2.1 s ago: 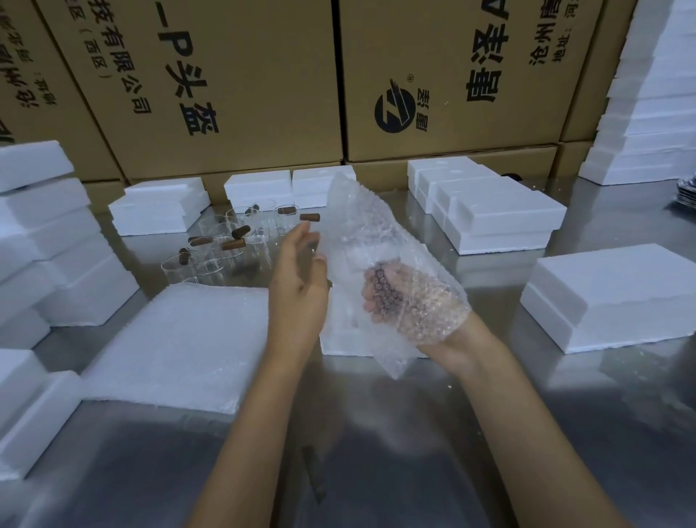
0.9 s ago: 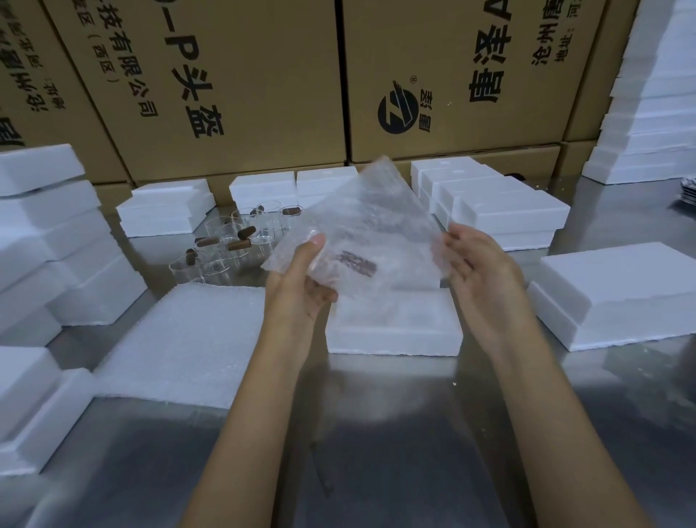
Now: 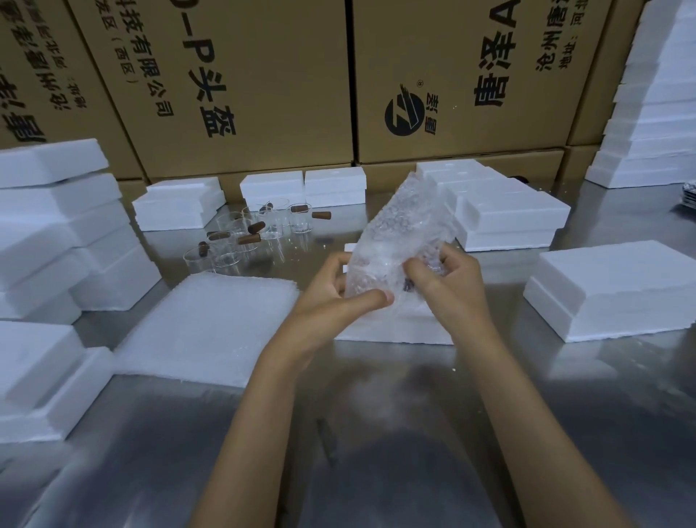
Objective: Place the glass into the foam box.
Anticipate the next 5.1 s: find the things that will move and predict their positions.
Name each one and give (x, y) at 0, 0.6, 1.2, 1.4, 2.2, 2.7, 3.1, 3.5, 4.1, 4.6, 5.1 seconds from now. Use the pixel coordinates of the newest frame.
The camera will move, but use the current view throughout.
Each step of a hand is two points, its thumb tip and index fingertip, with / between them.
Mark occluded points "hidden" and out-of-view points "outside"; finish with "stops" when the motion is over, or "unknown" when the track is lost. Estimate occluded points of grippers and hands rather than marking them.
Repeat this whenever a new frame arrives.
glass cup with wooden handle: (375, 281) (378, 341) (374, 331) (369, 331) (367, 330) (371, 327) (373, 328) (372, 324) (370, 314) (375, 274) (369, 279)
bubble wrap bag: (399, 242) (394, 309) (374, 303) (374, 306) (369, 318) (372, 322) (377, 322) (380, 322) (377, 313) (380, 274) (379, 280)
left hand: (392, 295)/(372, 262) (396, 359)/(377, 312) (373, 321)/(377, 301) (364, 319)/(358, 287) (363, 317)/(365, 305) (366, 320)/(362, 340) (369, 323)/(373, 330) (379, 332)/(376, 318) (392, 330)/(361, 302) (382, 284)/(358, 244) (366, 269)/(344, 242)
right hand: (407, 262)/(413, 271) (415, 322)/(431, 332) (386, 335)/(386, 297) (381, 339)/(373, 312) (379, 348)/(367, 325) (382, 349)/(371, 343) (381, 345)/(375, 309) (390, 335)/(390, 310) (400, 327)/(397, 297) (406, 279)/(404, 264) (421, 273)/(420, 252)

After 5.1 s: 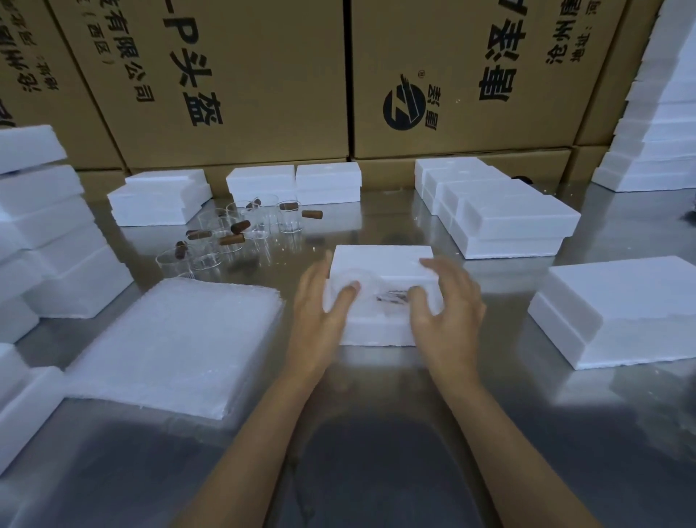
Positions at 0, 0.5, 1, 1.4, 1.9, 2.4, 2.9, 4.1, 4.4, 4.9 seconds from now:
white foam box base: (381, 320) (381, 320) (381, 320) (381, 320) (381, 320) (381, 320) (381, 320) (381, 320) (388, 340) (525, 337)
white foam box lid: (382, 260) (378, 255) (381, 227) (378, 284) (381, 279) (379, 273) (377, 271) (376, 279) (381, 280) (468, 278)
left hand: (355, 283)/(332, 249) (314, 261)/(348, 257) (274, 241)/(302, 220) (319, 279)/(313, 255) (326, 291)/(318, 262) (331, 286)/(334, 260) (339, 288)/(340, 258) (335, 321)/(345, 271) (346, 326)/(352, 273) (425, 337)/(436, 289)
right hand: (417, 288)/(416, 263) (441, 265)/(427, 262) (471, 248)/(451, 238) (447, 275)/(457, 289) (434, 286)/(450, 274) (429, 282)/(426, 263) (411, 290)/(407, 264) (417, 322)/(410, 269) (416, 316)/(419, 269) (446, 289)/(434, 280)

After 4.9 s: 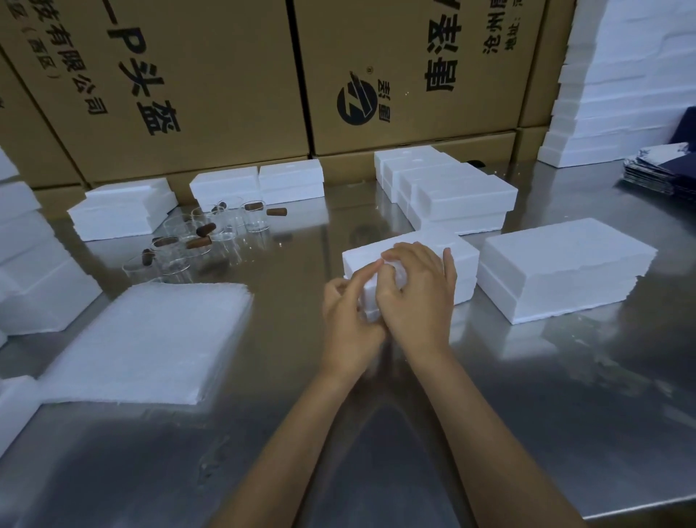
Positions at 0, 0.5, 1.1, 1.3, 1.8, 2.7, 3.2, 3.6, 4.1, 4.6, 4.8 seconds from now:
white foam box base: (440, 291) (476, 294) (503, 296) (516, 296) (526, 298) (520, 298) stops
white foam box lid: (413, 254) (454, 257) (498, 254) (511, 255) (521, 256) stops
closed white foam box: (563, 267) (576, 266) (617, 260) (632, 258) (646, 255) (606, 259) stops
white foam box base: (459, 224) (459, 224) (459, 224) (459, 224) (459, 224) (459, 224) (436, 234) (385, 260) (347, 311) (333, 313) (333, 313)
white foam box lid: (463, 195) (463, 195) (463, 195) (463, 195) (463, 195) (464, 194) (433, 203) (377, 226) (326, 274) (318, 234) (324, 252)
left hand: (380, 310)/(384, 266) (406, 306)/(411, 264) (432, 298)/(422, 259) (441, 299)/(427, 262) (438, 303)/(448, 295) (422, 231)/(407, 203) (390, 223)/(394, 222) (340, 247)/(331, 246) (271, 274)/(273, 288) (283, 238)/(285, 255) (294, 258)/(293, 283)
right hand: (392, 265)/(384, 259) (413, 263)/(408, 254) (435, 246)/(419, 247) (438, 252)/(429, 245) (426, 255)/(411, 247) (484, 185)/(498, 178) (443, 203)/(466, 212) (383, 222)/(409, 228) (344, 262)/(380, 274) (358, 216)/(382, 221) (364, 250)/(376, 259)

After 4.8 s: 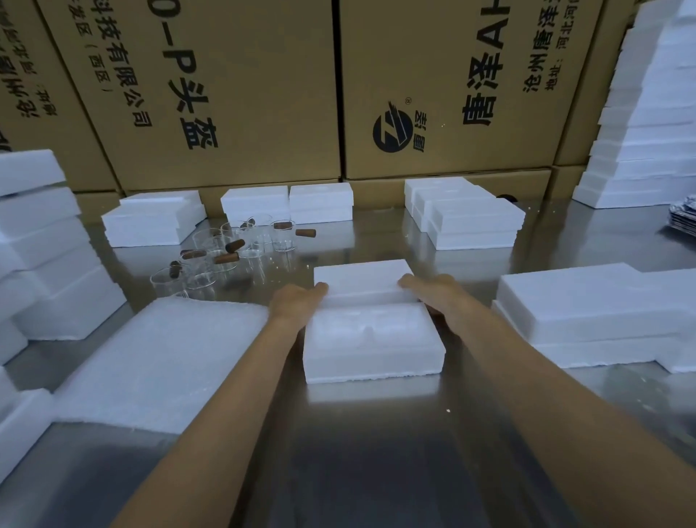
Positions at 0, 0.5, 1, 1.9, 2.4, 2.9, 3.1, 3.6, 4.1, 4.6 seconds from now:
glass cup with wooden handle: (284, 237) (284, 237) (287, 239) (331, 264) (370, 286) (354, 272) (360, 273) (351, 271) (380, 272) (373, 274)
left hand: (325, 283)/(321, 309) (298, 249)/(276, 225) (284, 245)/(284, 239) (330, 259)/(316, 265) (377, 280)/(359, 280) (345, 270)/(344, 255) (330, 266)/(341, 253) (350, 276)/(347, 256) (397, 304)/(311, 229) (380, 306)/(354, 255)
right hand: (400, 281)/(409, 290) (449, 246)/(431, 266) (447, 236)/(427, 256) (446, 291)/(443, 287) (350, 309)/(389, 273) (332, 294)/(371, 259) (334, 293)/(369, 260) (365, 276)/(348, 263) (370, 277)/(383, 269) (394, 272)/(357, 278)

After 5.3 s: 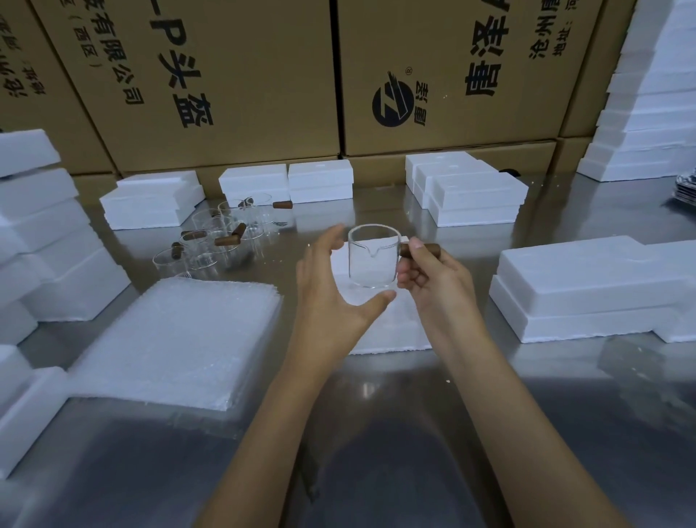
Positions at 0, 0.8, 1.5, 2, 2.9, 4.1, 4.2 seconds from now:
glass cup with wooden handle: (373, 256) (364, 248) (359, 251) (376, 246) (358, 219) (353, 234) (352, 234)
bubble wrap bag: hidden hidden hidden (174, 340) (277, 296) (318, 237) (329, 238)
left hand: (391, 292)/(356, 228) (368, 271)/(348, 240) (373, 276)/(339, 228) (236, 304)/(233, 304) (276, 276)/(285, 281) (353, 264)/(357, 266) (358, 271)/(365, 272)
right hand: (409, 242)/(400, 251) (398, 252)/(391, 253) (396, 241)/(383, 278) (399, 256)/(398, 270) (386, 240)/(373, 259) (374, 259)/(371, 268) (372, 260)/(367, 266)

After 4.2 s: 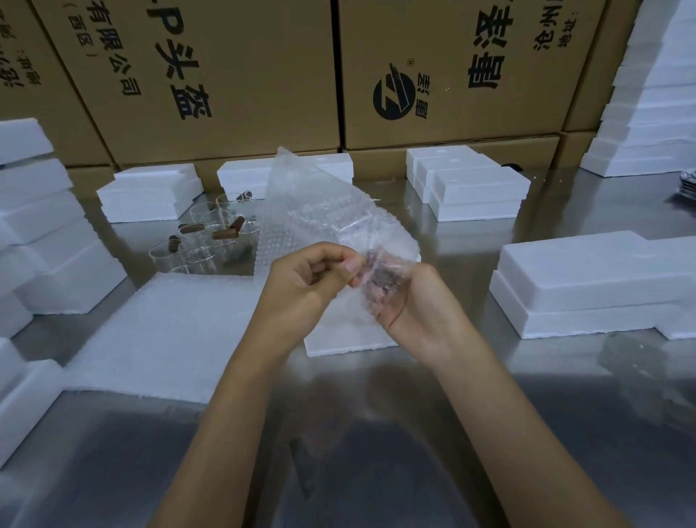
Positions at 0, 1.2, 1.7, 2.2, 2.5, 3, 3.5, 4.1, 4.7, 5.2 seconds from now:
glass cup with wooden handle: (350, 226) (331, 253) (320, 254) (317, 232) (279, 233) (355, 279) (368, 319) (362, 322) stops
bubble wrap bag: (326, 231) (366, 264) (372, 259) (355, 257) (324, 202) (393, 243) (377, 280) (374, 295) (365, 317) (364, 322)
left hand: (356, 264)/(363, 266) (332, 229)/(329, 218) (309, 229)/(321, 222) (322, 234)/(303, 207) (272, 220)/(276, 205) (367, 291)/(363, 257) (384, 339)/(382, 287) (361, 300)/(372, 289) (356, 293)/(358, 302) (351, 300)/(363, 324)
right hand: (370, 253)/(365, 260) (365, 312)/(352, 306) unknown

